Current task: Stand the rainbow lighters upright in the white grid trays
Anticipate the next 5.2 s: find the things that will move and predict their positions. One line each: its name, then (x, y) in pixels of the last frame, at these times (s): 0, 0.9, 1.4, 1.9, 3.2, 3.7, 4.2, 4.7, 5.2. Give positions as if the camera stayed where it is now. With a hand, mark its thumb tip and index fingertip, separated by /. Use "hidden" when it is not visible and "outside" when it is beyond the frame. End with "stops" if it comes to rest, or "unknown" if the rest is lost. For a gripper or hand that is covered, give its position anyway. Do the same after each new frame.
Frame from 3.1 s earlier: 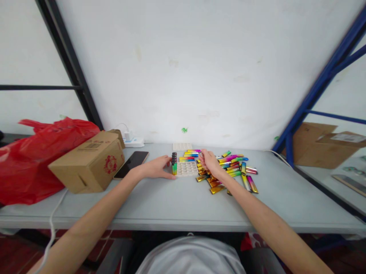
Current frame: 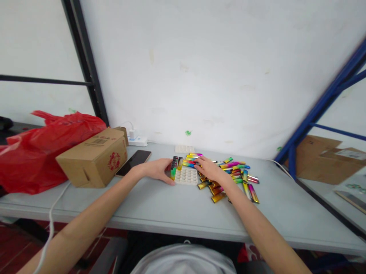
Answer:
blue and gold rainbow lighter: hidden (197, 162) (196, 161) (196, 156) (201, 159) (196, 158) (182, 165) stops
right hand: (195, 166)/(193, 163) (200, 165)/(195, 164) (198, 164)/(196, 166) (200, 160)/(198, 158) (194, 155)/(198, 165) (192, 155)/(192, 161) (180, 165)/(182, 168) (195, 157)/(197, 160) (211, 159)/(210, 160)

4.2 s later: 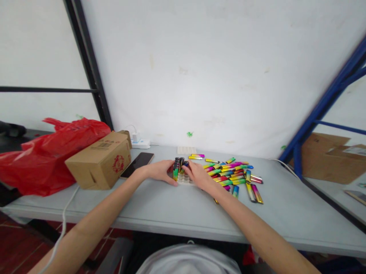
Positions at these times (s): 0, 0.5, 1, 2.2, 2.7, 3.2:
red and gold rainbow lighter: hidden hidden (210, 161) (202, 163) (202, 164) hidden
right hand: (183, 167)/(185, 169) (197, 159)/(199, 161) (213, 160)/(212, 161) (198, 154)/(202, 168) (200, 154)/(203, 169) unknown

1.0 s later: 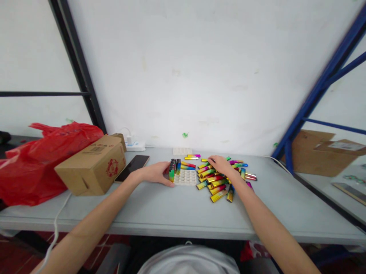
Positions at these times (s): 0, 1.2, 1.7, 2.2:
red and gold rainbow lighter: (206, 161) (197, 162) (197, 164) hidden
right hand: (209, 160)/(208, 160) (193, 154)/(197, 167) (195, 153)/(199, 168) unknown

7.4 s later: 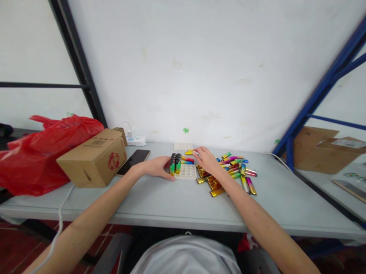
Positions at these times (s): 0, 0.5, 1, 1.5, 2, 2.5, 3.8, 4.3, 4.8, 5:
silver and yellow lighter: (190, 154) (195, 158) (196, 154) (200, 156) (201, 154) (198, 156) (185, 229) (205, 229) (185, 167) (183, 169)
magenta and yellow lighter: (193, 151) (197, 157) stops
right hand: (193, 154)/(192, 153) (198, 160)/(198, 159) (199, 157)/(200, 155) (197, 147)/(194, 151) (196, 152)/(202, 161) (192, 156)/(199, 164) (180, 247)/(174, 227) (191, 211)/(189, 214) (182, 167)/(184, 165) (179, 171)/(184, 167)

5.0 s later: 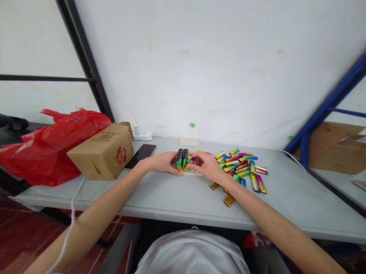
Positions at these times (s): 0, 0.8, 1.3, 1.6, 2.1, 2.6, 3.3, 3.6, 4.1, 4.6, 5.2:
white grid tray with upright lighters: (189, 170) (186, 168) (188, 168) (193, 163) (193, 160) (194, 159) (194, 159) (193, 162) stops
blue-green rainbow lighter: hidden hidden hidden hidden (218, 155) (218, 154) (217, 147) (215, 149) (213, 150) (210, 152) (207, 154)
left hand: (182, 176)/(182, 162) (182, 175)/(182, 163) (182, 174)/(183, 162) (185, 169)/(182, 159) (186, 165)/(184, 155) (186, 165)/(182, 157) (186, 165)/(183, 156) (184, 167)/(180, 159) stops
right hand: (186, 166)/(190, 162) (182, 168)/(187, 168) (189, 163)/(196, 166) (222, 150)/(220, 147) (217, 158)/(220, 150) (212, 159)/(219, 148) (215, 151)/(215, 143) (212, 148)/(213, 140) (209, 145)/(208, 148) unknown

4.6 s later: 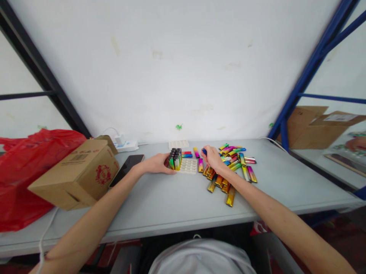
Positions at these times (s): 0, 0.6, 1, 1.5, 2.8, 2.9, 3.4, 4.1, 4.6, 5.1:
blue-green rainbow lighter: (200, 153) (197, 156) (190, 161) (186, 158) stops
blue and yellow rainbow lighter: (187, 156) (187, 156) hidden hidden (195, 156) (198, 152) (200, 147) (202, 153) (201, 152) (192, 157)

